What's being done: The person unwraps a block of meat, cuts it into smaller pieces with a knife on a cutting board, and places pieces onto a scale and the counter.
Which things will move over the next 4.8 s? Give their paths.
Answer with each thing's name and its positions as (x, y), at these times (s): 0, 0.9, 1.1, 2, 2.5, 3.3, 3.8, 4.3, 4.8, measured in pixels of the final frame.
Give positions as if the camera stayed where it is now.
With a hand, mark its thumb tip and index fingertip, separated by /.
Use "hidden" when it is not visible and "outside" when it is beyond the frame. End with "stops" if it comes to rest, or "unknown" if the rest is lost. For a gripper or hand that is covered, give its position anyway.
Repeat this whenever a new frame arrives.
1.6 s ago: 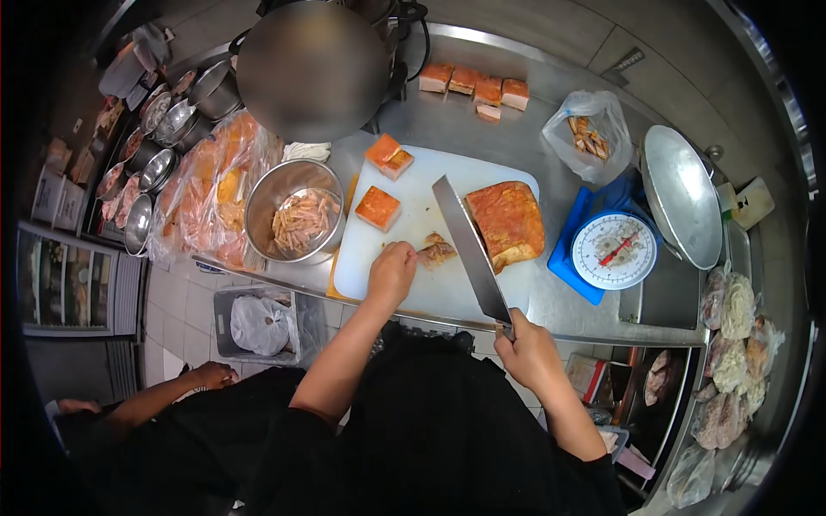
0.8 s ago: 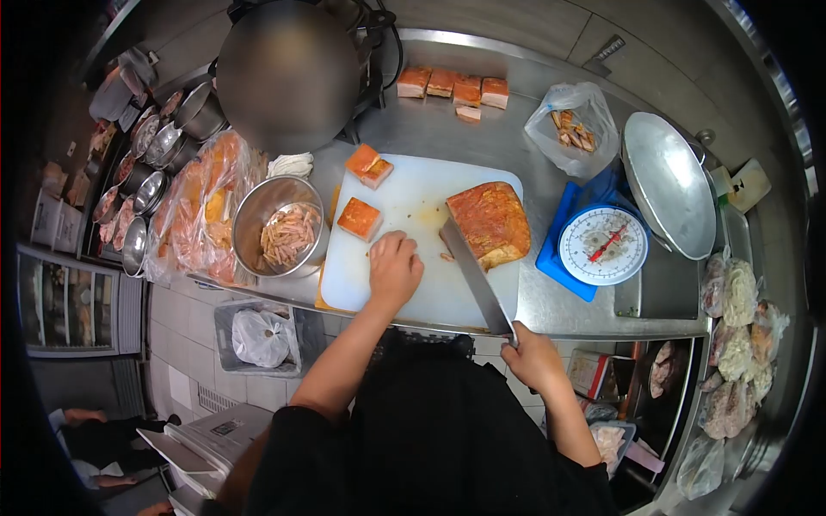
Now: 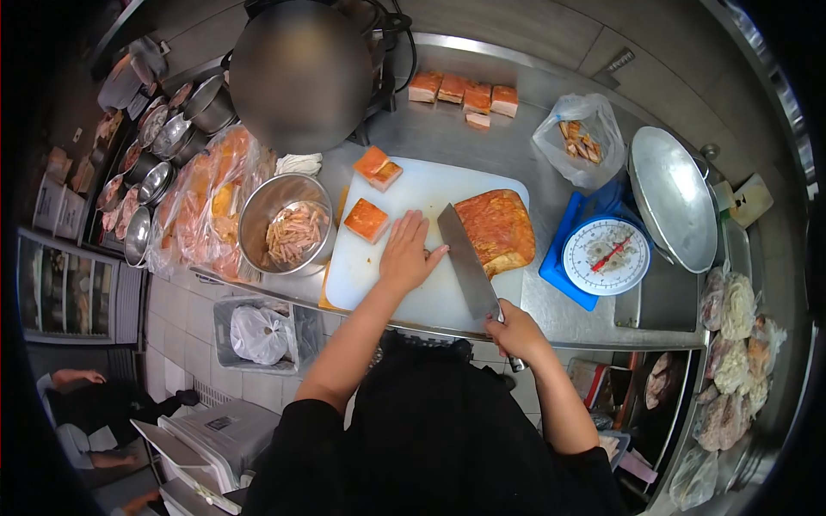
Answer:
large steel cleaver: (470, 264) (439, 299) (450, 285) (554, 326) (543, 293) (493, 313) (499, 293) (481, 302) (475, 299)
small strip of roast pork: (459, 246) (459, 246) (459, 246) (459, 246) (462, 257) (438, 267) (435, 254) stops
bunch of pork scraps: hidden (410, 233) (400, 218) hidden hidden hidden hidden hidden hidden
left hand: (440, 242)/(423, 215) (422, 228)/(406, 202) (397, 197)/(397, 197) (524, 138)/(512, 140) (449, 262)/(460, 241) (440, 288)/(435, 274) (432, 275)/(429, 258) (428, 275)/(424, 262) (426, 269)/(425, 261)
right hand: (487, 320)/(491, 316) (460, 353)/(458, 345) (483, 363)/(480, 351) (547, 394)/(548, 385) (533, 367)/(533, 357) (521, 373)/(522, 364) (534, 350)/(535, 343) (514, 357)/(510, 351) (499, 356)/(499, 349)

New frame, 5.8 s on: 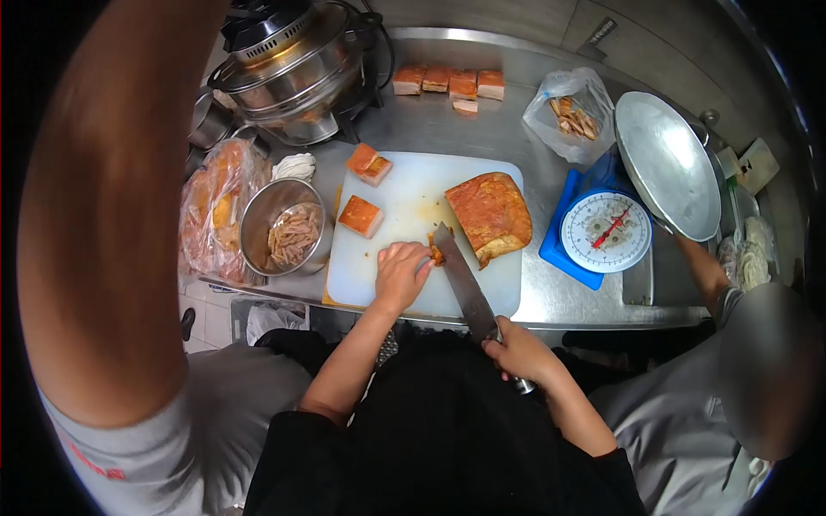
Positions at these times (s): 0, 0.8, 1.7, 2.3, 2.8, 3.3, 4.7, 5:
large steel cleaver: (466, 284) (469, 289) (452, 277) (433, 261) (496, 254) (515, 266) (542, 258) (518, 266)
bunch of pork scraps: hidden hidden (425, 235) (405, 238) (438, 218) hidden hidden hidden
left hand: (432, 261)/(429, 251) (439, 263)/(435, 251) (421, 250)/(415, 246) (401, 239)/(393, 233) (436, 230)/(438, 211) (447, 243)/(449, 222) (451, 243)/(443, 223) (429, 258)/(427, 232)
right hand: (485, 341)/(493, 337) (484, 346)/(488, 346) (467, 340)/(480, 321) (454, 310)/(466, 305) (507, 318)/(515, 320) (521, 329)/(524, 334) (542, 323)/(541, 325) (522, 332)/(523, 333)

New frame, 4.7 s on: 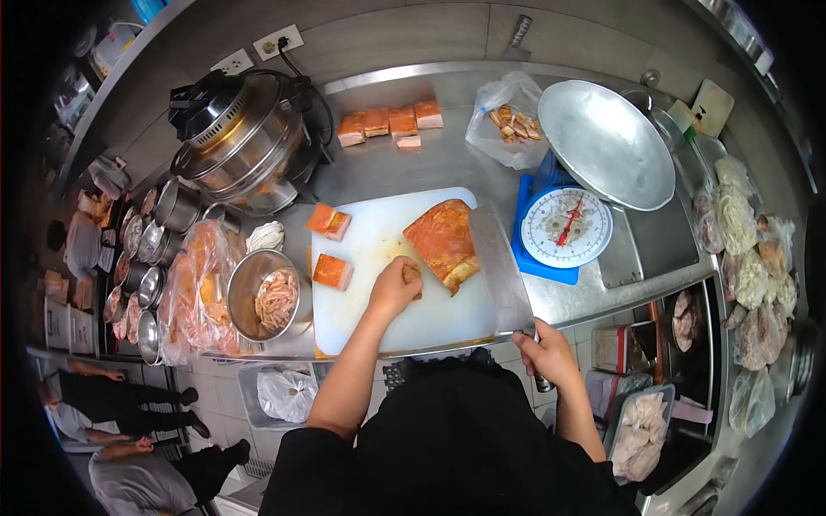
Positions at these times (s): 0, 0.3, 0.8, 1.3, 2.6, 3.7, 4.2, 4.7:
large steel cleaver: (502, 271) (480, 285) (453, 296) (448, 299) (451, 300) (426, 280) (417, 276) (419, 293)
small strip of roast pork: (410, 275) (403, 286) (414, 299) (417, 304) (420, 293) (425, 298) (412, 296) (412, 304)
left hand: (418, 277)/(408, 261) (397, 297)/(391, 274) (410, 319)/(406, 302) (416, 308)/(410, 292) (414, 290)/(411, 275) (421, 289)/(419, 277) (402, 295)/(399, 285) (400, 292)/(401, 285)
right hand: (517, 332)/(518, 334) (499, 346)/(502, 346) (476, 348)/(486, 341) (478, 358)/(486, 338) (480, 359)/(487, 340) (455, 333)/(460, 320) (448, 324)/(449, 314) (455, 337)/(459, 325)

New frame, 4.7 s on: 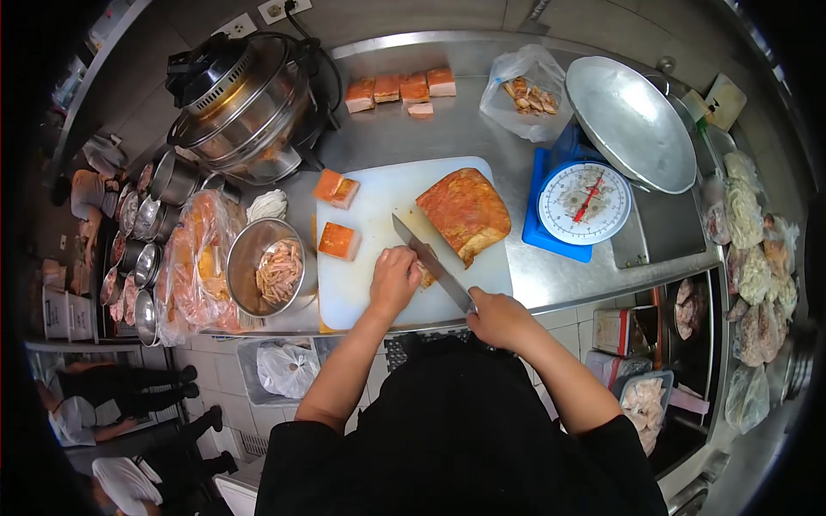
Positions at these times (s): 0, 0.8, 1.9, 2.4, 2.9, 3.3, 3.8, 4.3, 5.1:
large steel cleaver: (434, 264) (491, 242) (490, 224) (510, 260) (515, 259) (534, 276) (533, 262) (460, 255) (499, 295)
small strip of roast pork: (425, 276) (424, 286) (424, 286) (424, 286) (424, 286) (424, 286) (424, 286) (426, 281) (401, 236)
bunch of pork scraps: hidden (438, 261) (452, 262) (430, 235) (397, 238) (505, 86) hidden hidden hidden
left hand: (412, 263)/(413, 256) (425, 265)/(436, 246) (445, 261)/(441, 246) (433, 244)/(425, 231) (398, 204)/(396, 214) (507, 56)/(506, 69) (425, 166)/(424, 172) (414, 282)/(418, 265) (407, 243)/(392, 234)
right hand: (471, 312)/(475, 300) (512, 316)/(519, 301) (500, 296)/(505, 288) (520, 328)/(521, 324) (523, 326)/(524, 323) (532, 340)/(534, 337) (536, 333)/(538, 329) (487, 319)/(496, 311) (526, 354)/(529, 350)

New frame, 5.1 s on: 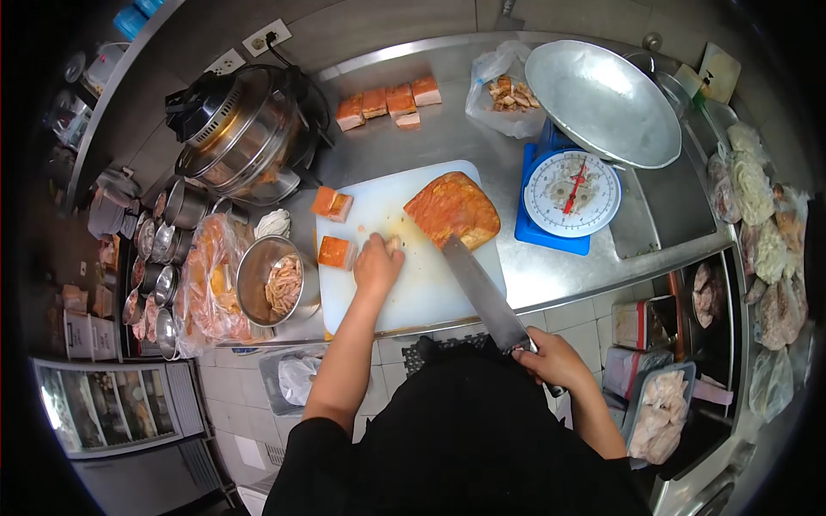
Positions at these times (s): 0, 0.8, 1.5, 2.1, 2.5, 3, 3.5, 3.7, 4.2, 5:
large steel cleaver: (484, 293) (531, 273) (498, 270) (497, 271) (457, 251) (408, 252) (408, 253) (408, 254) (407, 252) (408, 245)
large slab of roast pork belly: (454, 212) (451, 237) (430, 257) (441, 252) stops
small strip of roast pork: (392, 244) (408, 190) stops
left hand: (398, 249)/(384, 242) (466, 226)/(464, 202) (338, 224)/(378, 211) (346, 220)/(388, 217) (370, 223)/(392, 219) (389, 227)/(393, 222) stops
right hand: (513, 351)/(519, 347) (536, 339)/(540, 340) (512, 331)/(513, 324) (512, 330)/(513, 324) (484, 318)/(498, 310) (439, 308)/(456, 295) (438, 309)/(453, 297) (438, 309)/(455, 298) (438, 309)/(454, 300) (430, 295)/(448, 290)

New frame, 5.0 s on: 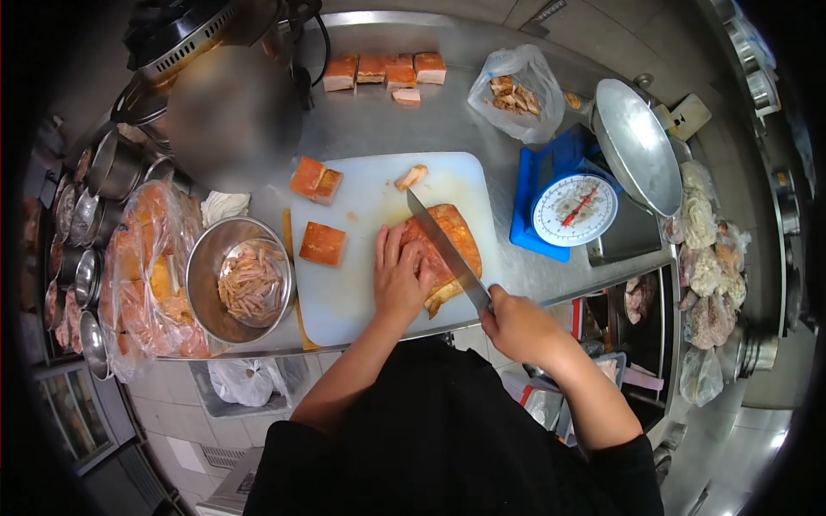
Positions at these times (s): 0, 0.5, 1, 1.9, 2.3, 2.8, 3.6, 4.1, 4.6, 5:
large steel cleaver: (449, 252) (436, 239) (438, 243) (434, 244) (443, 241) (474, 270) (481, 277) (433, 247) (463, 249) (459, 250)
left hand: (424, 260)/(420, 247) (424, 259)/(422, 241) (424, 257)/(423, 238) (424, 256)/(424, 236) (427, 259)/(423, 241) (404, 303)/(415, 263) (424, 247)/(416, 243) (423, 250)/(418, 244) (425, 293)/(398, 254) (409, 220)/(419, 227)
right hand: (482, 310)/(494, 304) (482, 316)/(493, 293) (482, 313)/(491, 296) (479, 314)/(485, 296) (489, 302)/(490, 283) (514, 326)/(515, 313) (522, 338)/(519, 321) (467, 312)/(467, 296) (500, 306)/(494, 294) (492, 308)/(495, 291)

